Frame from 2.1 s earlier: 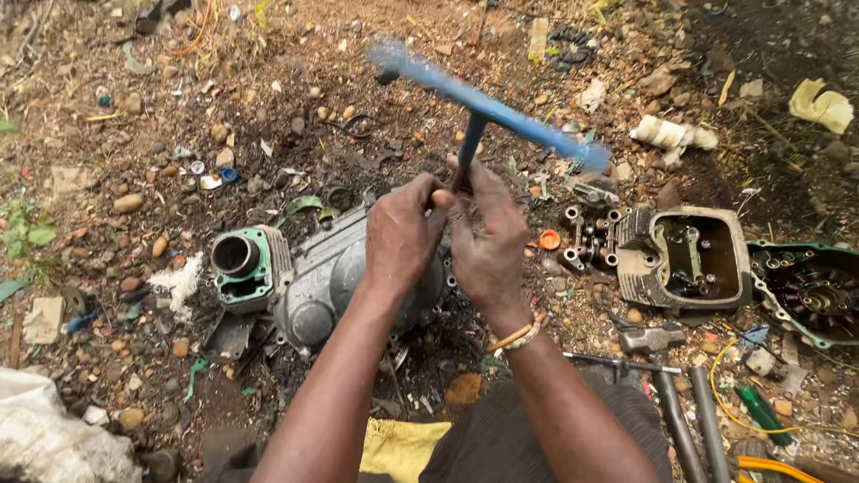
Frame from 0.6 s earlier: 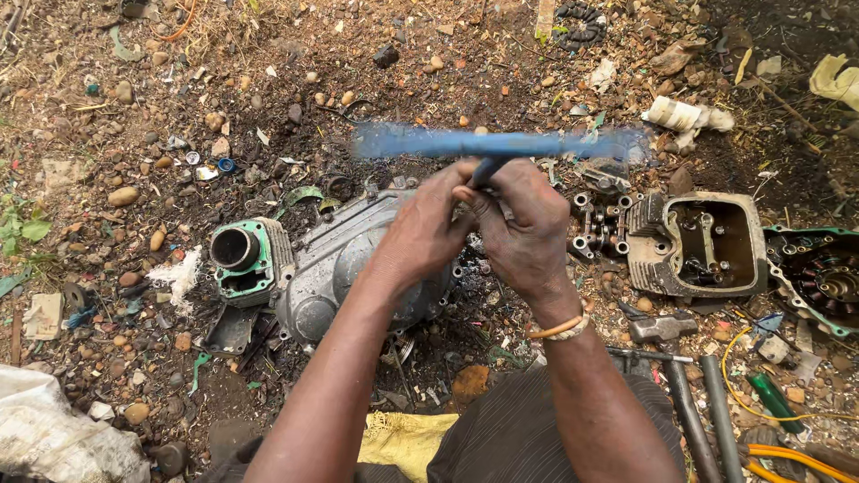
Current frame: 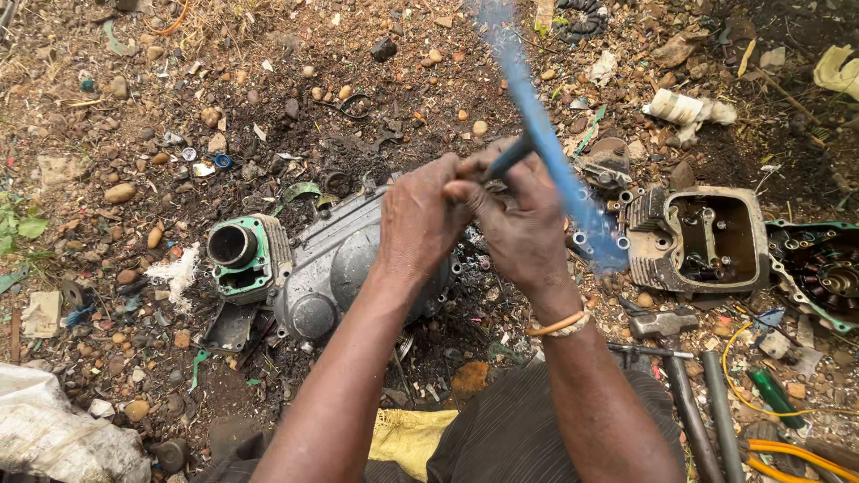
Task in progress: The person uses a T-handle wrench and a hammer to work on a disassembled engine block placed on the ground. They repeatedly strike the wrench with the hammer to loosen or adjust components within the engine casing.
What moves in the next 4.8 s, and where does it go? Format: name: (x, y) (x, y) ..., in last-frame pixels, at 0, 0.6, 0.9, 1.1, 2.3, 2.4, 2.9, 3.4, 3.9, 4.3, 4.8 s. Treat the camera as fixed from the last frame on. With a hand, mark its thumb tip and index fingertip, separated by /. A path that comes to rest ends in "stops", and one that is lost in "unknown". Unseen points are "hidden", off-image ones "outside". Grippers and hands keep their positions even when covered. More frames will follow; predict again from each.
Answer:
blue T-handle wrench: (507, 157) (660, 144) (701, 144) (693, 138) (502, 38) (495, 32) (464, 33) (484, 91) (448, 61) (445, 24) (445, 23)
left hand: (470, 179)/(455, 179) (445, 197)/(447, 191) (453, 188)/(446, 196) (435, 197)/(420, 203) outside (168, 477)/(163, 481) (283, 299)/(278, 274) (438, 139)/(451, 135) (429, 128)/(449, 122) (438, 126)/(438, 119) (443, 128)/(421, 120)
right hand: (450, 192)/(460, 170) (596, 147)/(579, 137) (653, 140)/(637, 131) (645, 129)/(633, 126) (498, 27)/(496, 7) (491, 27)/(489, 8) (427, 43)/(443, 41) outside (410, 32)/outside (391, 52)/outside (412, 56)/(423, 10)

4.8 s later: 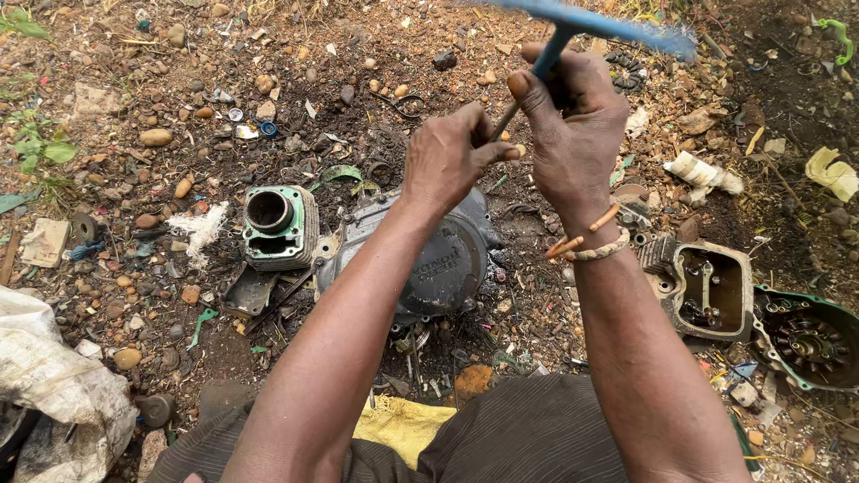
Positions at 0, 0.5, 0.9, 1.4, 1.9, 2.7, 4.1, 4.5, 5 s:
blue T-handle wrench: (545, 62) (562, 118) (575, 127) (561, 92) (614, 137) (689, 179) (551, 145) (494, 85) (548, 48)
left hand: (509, 149)/(488, 138) (489, 174)/(499, 152) (501, 175)/(502, 157) (494, 169)/(488, 138) (448, 190)/(462, 178) (455, 172)/(454, 172) (81, 442)/(70, 442) (219, 298)/(185, 257) (526, 69)/(500, 66)
right hand: (522, 83)/(537, 47) (508, 167)/(531, 116) (507, 169)/(546, 109) (498, 181)/(547, 109) (546, 153)/(569, 121) (651, 156)/(635, 151) (498, 146)/(490, 143) (456, 125)/(440, 121) (632, 18)/(558, 25)

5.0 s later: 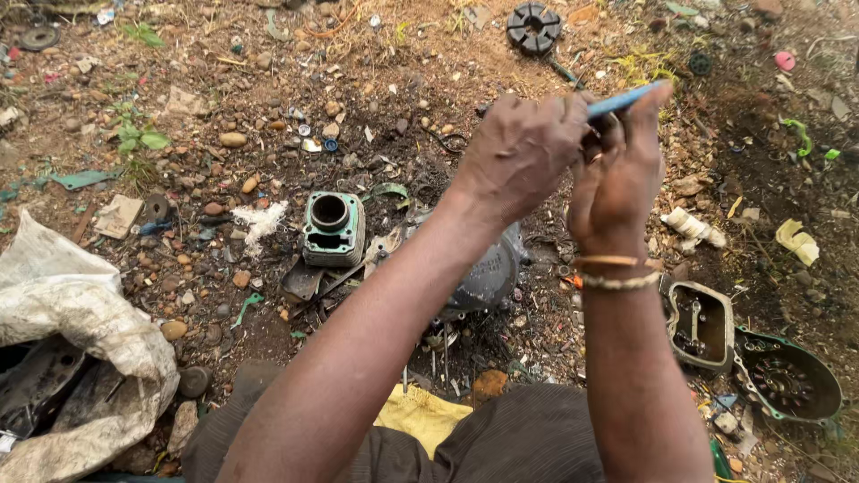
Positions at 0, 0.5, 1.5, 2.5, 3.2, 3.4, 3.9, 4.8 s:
blue T-handle wrench: (597, 113) (542, 122) (546, 112) (680, 213) (659, 312) (661, 311) (653, 303) (651, 293)
left hand: (583, 124)/(559, 121) (525, 156)/(527, 146) (522, 171)/(503, 150) (476, 202)/(480, 197) (476, 198)/(471, 196) (476, 210)/(460, 196) (463, 199)/(461, 196) (114, 420)/(53, 405)
right hand: (660, 100)/(604, 99) (542, 105)/(568, 43) (524, 130)/(528, 114) (654, 194)/(638, 194) (648, 289)/(637, 289) (649, 289)/(638, 287) (637, 284)/(626, 281) (676, 294)/(651, 282)

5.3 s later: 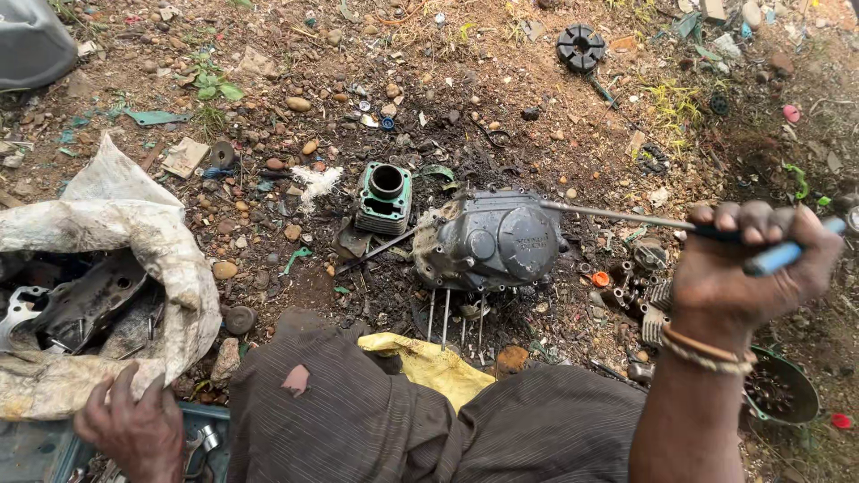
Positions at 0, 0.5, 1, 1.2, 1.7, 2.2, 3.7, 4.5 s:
blue T-handle wrench: (725, 233) (615, 164) (599, 121) (578, 108) (614, 111) (604, 106) (621, 97) (742, 289)
left hand: (168, 370)/(165, 369) (165, 393)/(156, 404) (209, 391)/(212, 388) (303, 401)/(326, 401) (327, 381)/(342, 385) (319, 374)/(335, 379) (319, 370)/(333, 379) (472, 191)/(472, 193)
right hand: (805, 221)/(766, 249) (664, 130)/(650, 154) (611, 92)/(598, 91) (606, 82)/(599, 36) (594, 114)/(610, 99) (581, 98)/(596, 83) (610, 101)/(629, 82) (786, 274)/(755, 272)

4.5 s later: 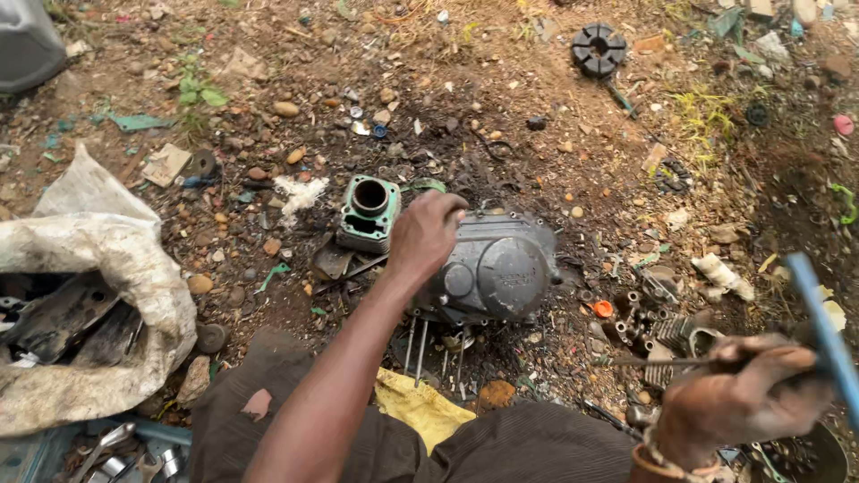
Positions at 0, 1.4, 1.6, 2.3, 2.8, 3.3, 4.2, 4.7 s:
blue T-handle wrench: (752, 362) outside outside (595, 217) (600, 216) (603, 229) (590, 165) (580, 153)
left hand: (459, 216)/(461, 217) (117, 446)/(101, 431) (275, 373)/(268, 340) (279, 381)/(268, 370) (276, 387)/(267, 374) (281, 387)/(277, 378) (370, 297)/(376, 286) (524, 200)/(523, 203)
right hand: (807, 352)/(768, 343) outside outside (654, 183)/(652, 202) (662, 180)/(657, 201) (654, 211)/(655, 221) (590, 151)/(608, 134) (556, 171)/(587, 133)

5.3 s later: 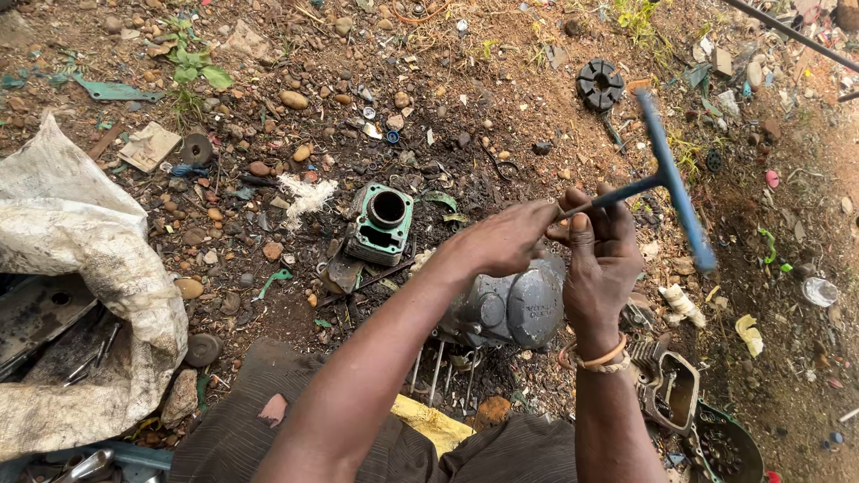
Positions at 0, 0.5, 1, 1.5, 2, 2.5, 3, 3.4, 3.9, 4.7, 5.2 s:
blue T-handle wrench: (611, 197) (632, 212) (619, 207) (620, 237) (744, 419) (688, 423) (610, 318) (599, 306) (606, 322) (590, 259) (608, 253)
left hand: (550, 248)/(553, 217) (548, 254)/(537, 235) (535, 226)/(530, 231) (523, 272)/(525, 241) (518, 242)/(501, 234) (71, 366)/(28, 358) (128, 435)/(128, 418) (149, 419)/(154, 400) (570, 330)/(572, 296) (540, 271)/(536, 278) (528, 283)/(531, 264)
right hand: (579, 216)/(602, 184) (580, 231)/(623, 191) (566, 235)/(589, 204) (577, 232)/(589, 215) (724, 382)/(723, 377) (652, 391)/(661, 386) (590, 297)/(605, 301) (572, 283)/(596, 290) (721, 335)/(653, 293) (606, 242)/(624, 197) (587, 255)/(621, 228)

